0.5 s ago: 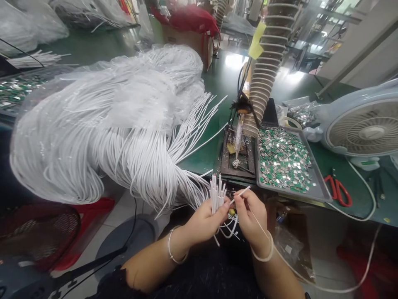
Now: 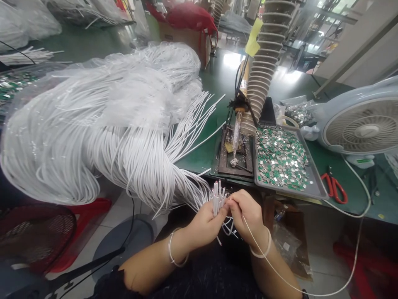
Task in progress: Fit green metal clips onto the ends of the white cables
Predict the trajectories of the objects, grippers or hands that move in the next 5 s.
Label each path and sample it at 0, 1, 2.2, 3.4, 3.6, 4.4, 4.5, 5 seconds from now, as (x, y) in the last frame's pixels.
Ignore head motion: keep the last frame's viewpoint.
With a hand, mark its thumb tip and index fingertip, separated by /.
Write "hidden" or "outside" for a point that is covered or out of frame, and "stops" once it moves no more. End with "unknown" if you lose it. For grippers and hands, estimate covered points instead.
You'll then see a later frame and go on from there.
bundle of white cables: (217, 199) (207, 185) (212, 191) (207, 177) (206, 176) (208, 174) stops
small green metal clip: hidden hidden hidden (273, 169) (276, 168) (232, 174) stops
thin solder wire: (260, 248) (254, 262) (273, 247) (300, 214) (302, 219) (260, 205) stops
left hand: (231, 205)/(236, 214) (220, 181)/(220, 188) (230, 195)/(224, 204) (222, 174)/(224, 180) (223, 173)/(222, 178) (228, 175)/(229, 174) stops
right hand: (232, 200)/(227, 206) (221, 224)/(217, 227) (245, 220)/(228, 219) (275, 169)/(272, 168) (276, 168)/(274, 168) (236, 175)/(235, 173) (235, 176)/(233, 175) (235, 176)/(232, 177)

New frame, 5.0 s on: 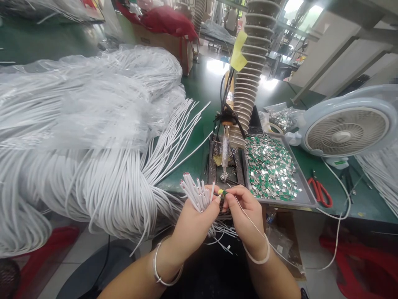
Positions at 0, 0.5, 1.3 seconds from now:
bundle of white cables: (198, 195) (200, 186) (202, 178)
small green metal clip: (223, 194) (225, 186) (226, 178)
thin solder wire: (257, 228) (260, 268) (261, 227)
left hand: (221, 197)/(221, 194) (222, 190)/(221, 186) (222, 183)/(221, 178)
right hand: (227, 195)/(224, 196) (238, 203)/(244, 191) (233, 194)/(229, 189)

